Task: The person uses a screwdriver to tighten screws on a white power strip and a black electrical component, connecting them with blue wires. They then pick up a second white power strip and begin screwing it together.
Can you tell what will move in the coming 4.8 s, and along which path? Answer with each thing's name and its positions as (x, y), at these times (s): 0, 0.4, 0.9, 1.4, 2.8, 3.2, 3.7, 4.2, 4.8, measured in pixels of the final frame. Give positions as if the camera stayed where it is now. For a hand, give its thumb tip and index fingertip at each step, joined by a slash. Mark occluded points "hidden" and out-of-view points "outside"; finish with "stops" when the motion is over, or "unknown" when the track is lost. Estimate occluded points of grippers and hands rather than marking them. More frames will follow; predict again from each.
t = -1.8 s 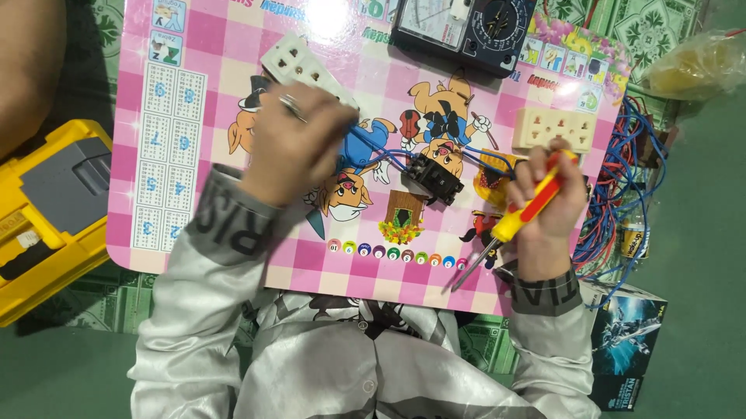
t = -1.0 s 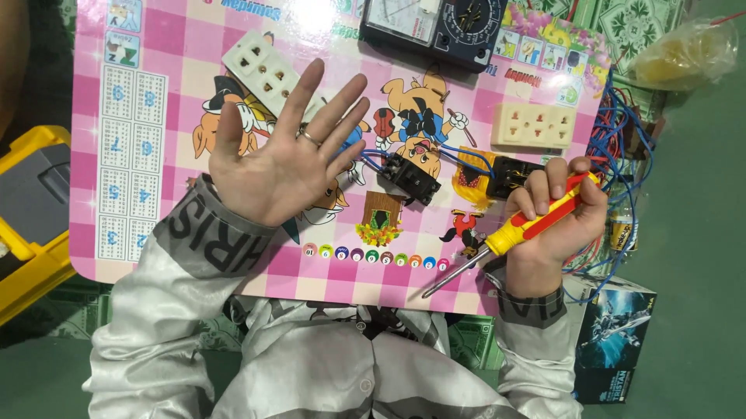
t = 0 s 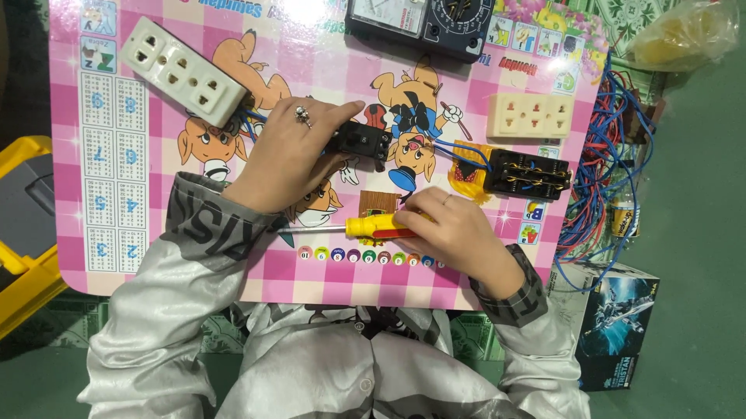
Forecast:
white power strip: (183, 72) (210, 95) (210, 95) (171, 84) (133, 84) stops
black circuit breaker: (359, 141) (379, 162) (380, 161) (358, 121) (327, 99) stops
cream power strip cover: (529, 115) (529, 115) (529, 115) (532, 114) (457, 187) (446, 190) (418, 188) (420, 183) (448, 174)
black power strip base with blue wires: (527, 175) (527, 175) (527, 175) (527, 175) (417, 192) (402, 189) hidden hidden (403, 187)
left hand: (342, 151)/(359, 104) (359, 175)/(378, 134) (361, 175)/(379, 135) (343, 132)/(348, 93) (403, 202)/(445, 139) (393, 205)/(420, 158) (373, 203)/(402, 151) (367, 204)/(387, 149) (387, 213)/(396, 143)
right hand: (397, 232)/(397, 219) (390, 241)/(392, 212) (521, 132)/(531, 112) (552, 126)/(576, 93) (458, 213)/(475, 166) (447, 214)/(464, 167) (421, 209)/(437, 165) (427, 204)/(439, 162) (462, 197)/(470, 151)

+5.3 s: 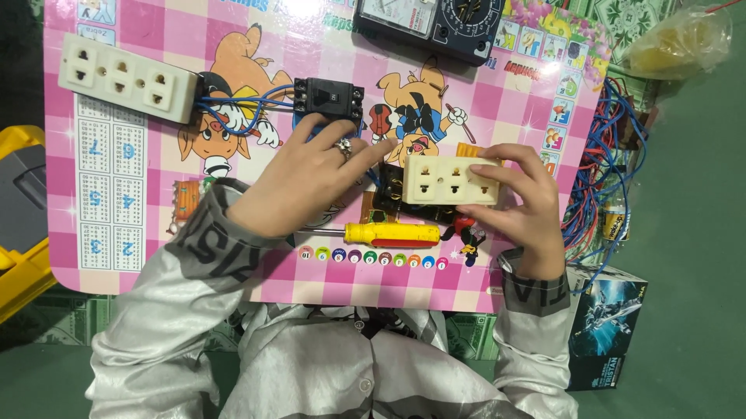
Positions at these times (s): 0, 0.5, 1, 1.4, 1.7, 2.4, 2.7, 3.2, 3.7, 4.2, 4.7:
black circuit breaker: (328, 98) (328, 115) (339, 150) (335, 90) stops
cream power strip cover: (451, 182) (466, 185) (473, 181) (459, 193) (507, 172) (411, 190) (407, 179) (408, 176) (413, 177) (410, 176) (408, 180)
black power strip base with blue wires: (414, 196) (432, 212) (446, 198) (446, 198) (446, 198) (367, 183) (361, 177) (359, 178) (358, 180) stops
left hand: (355, 187)/(388, 146) (395, 193)/(413, 185) (333, 178)/(369, 106) (328, 103)/(327, 59) (396, 209)/(395, 181) (322, 162)/(333, 160) (315, 160)/(326, 156) stops
right hand: (459, 204)/(475, 169) (474, 208)/(494, 173) (488, 212)/(500, 172) (472, 215)/(478, 185) (521, 201)/(533, 160) (417, 216)/(424, 193) (414, 204)/(416, 182) (418, 200)/(421, 182) (418, 202)/(423, 181) (418, 201)/(423, 180) (413, 206)/(419, 184)

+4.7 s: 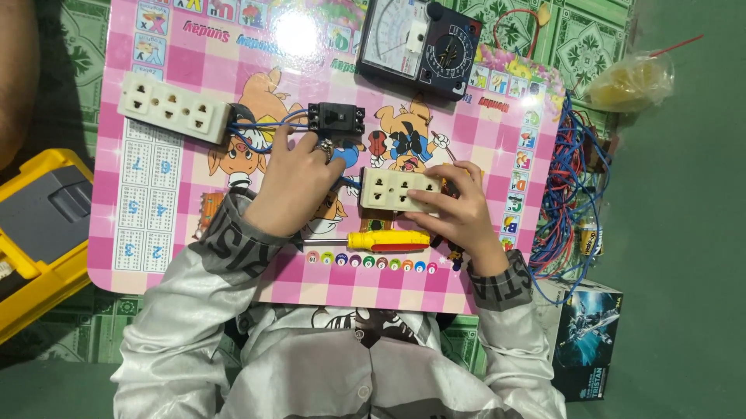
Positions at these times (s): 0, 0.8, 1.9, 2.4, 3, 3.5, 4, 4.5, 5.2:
cream power strip cover: (401, 191) (401, 195) (414, 193) (398, 199) (395, 199) (387, 205) stops
left hand: (317, 176)/(332, 171) (319, 176)/(332, 172) (363, 212)/(392, 157) (356, 215)/(387, 157) (372, 218)/(372, 177) (359, 231)/(360, 187) (316, 228)/(298, 155) (131, 209)/(100, 227) (141, 219)/(84, 232)
right hand: (406, 213)/(410, 194) (408, 217)/(411, 197) (421, 217)/(426, 198) (402, 219)/(404, 201) (415, 217)/(418, 189) (520, 182)/(546, 162) (472, 164)/(476, 149) (427, 117)/(427, 111) (448, 121)/(444, 118)

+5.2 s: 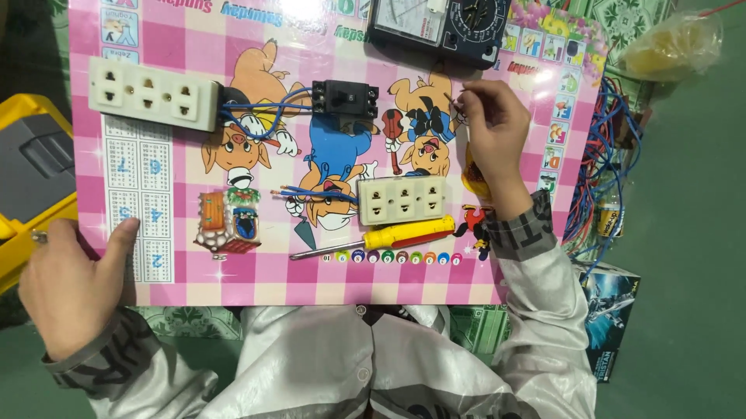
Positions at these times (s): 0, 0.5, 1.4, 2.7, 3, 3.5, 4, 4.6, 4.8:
yellow and red screwdriver: (381, 237) (381, 237) (381, 237) (488, 246) (590, 243) (591, 245) (563, 214) (575, 215) (572, 218)
left hand: (132, 221)/(73, 239) (374, 235)/(375, 193) (388, 224)/(388, 185) (381, 217)/(383, 175) (382, 217)/(384, 176) stops
right hand: (467, 93)/(463, 90) (439, 188)/(443, 180) (418, 210)/(415, 202) (540, 273)/(544, 232) (676, 283)/(681, 227) (610, 262)/(677, 236) (534, 217)/(546, 204) (545, 218)/(564, 205) (544, 223)/(558, 212)

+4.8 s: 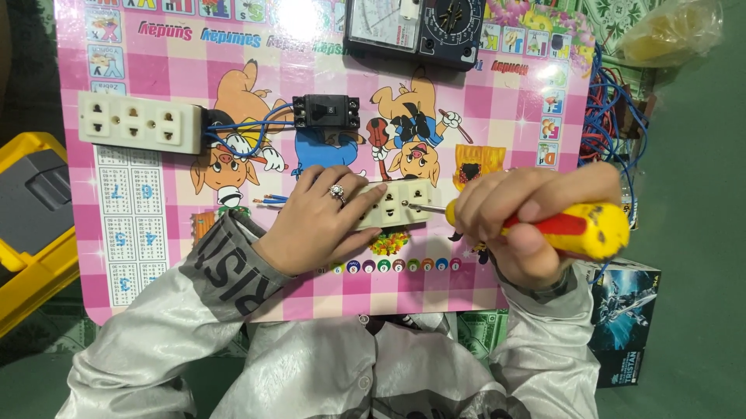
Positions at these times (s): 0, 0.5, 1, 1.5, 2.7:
yellow and red screwdriver: (527, 221) (514, 211) (514, 214) (521, 221) (510, 216)
right hand: (520, 226)/(536, 214) (502, 215)/(520, 199) (507, 228)/(510, 205) (527, 237)/(526, 212) (504, 226)/(515, 200)

